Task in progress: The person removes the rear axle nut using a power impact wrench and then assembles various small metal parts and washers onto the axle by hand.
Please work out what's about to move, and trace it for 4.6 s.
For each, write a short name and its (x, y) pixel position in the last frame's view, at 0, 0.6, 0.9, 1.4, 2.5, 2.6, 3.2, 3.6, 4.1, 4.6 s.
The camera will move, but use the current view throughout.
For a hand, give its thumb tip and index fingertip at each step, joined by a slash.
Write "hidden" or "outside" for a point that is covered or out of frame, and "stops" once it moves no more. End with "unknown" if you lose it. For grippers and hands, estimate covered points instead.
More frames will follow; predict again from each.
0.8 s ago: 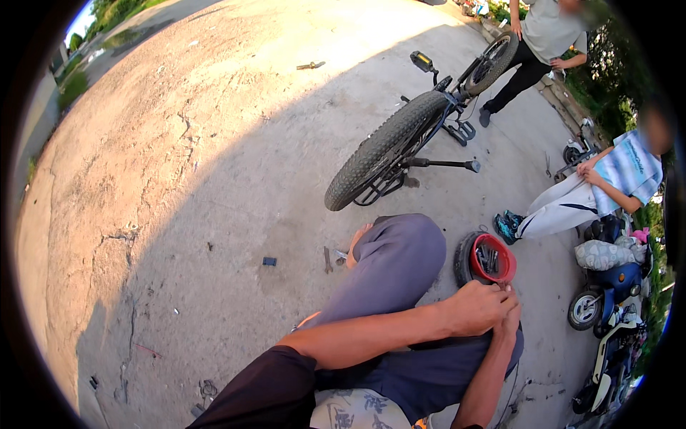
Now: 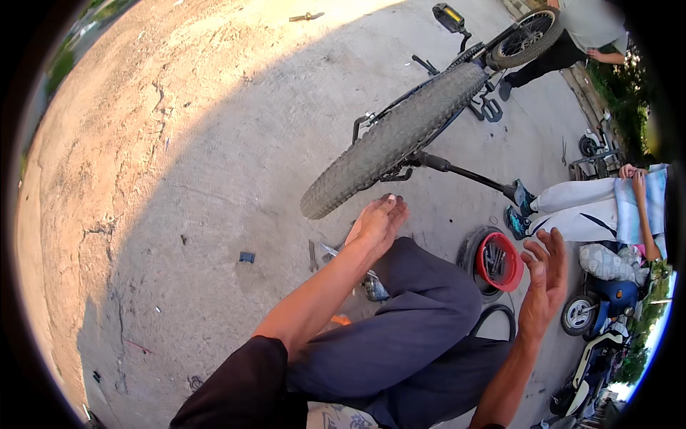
left hand: (392, 196)/(396, 196) (386, 178)/(390, 173) (390, 177)/(387, 168) (392, 177)/(392, 169) (391, 174)/(389, 168) (391, 174)/(389, 168) (386, 173)/(388, 169) (381, 173)/(386, 170) (372, 176)/(376, 176) (372, 173)/(374, 172)
right hand: (541, 262)/(554, 233) (509, 232)/(536, 197) (511, 216)/(530, 187) (516, 216)/(530, 188) (514, 213)/(528, 188) (513, 213)/(528, 188) (511, 217)/(526, 189) (509, 220)/(524, 191) (509, 221)/(524, 191) (512, 235)/(530, 201)

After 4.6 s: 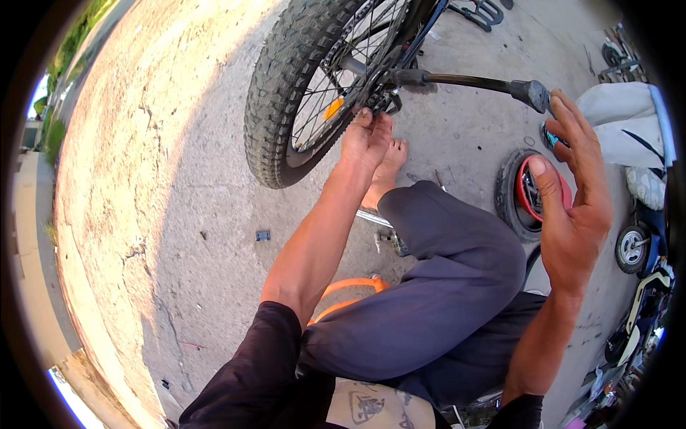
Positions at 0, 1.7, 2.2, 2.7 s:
left hand: (366, 111)/(367, 110) (326, 103)/(331, 102) stops

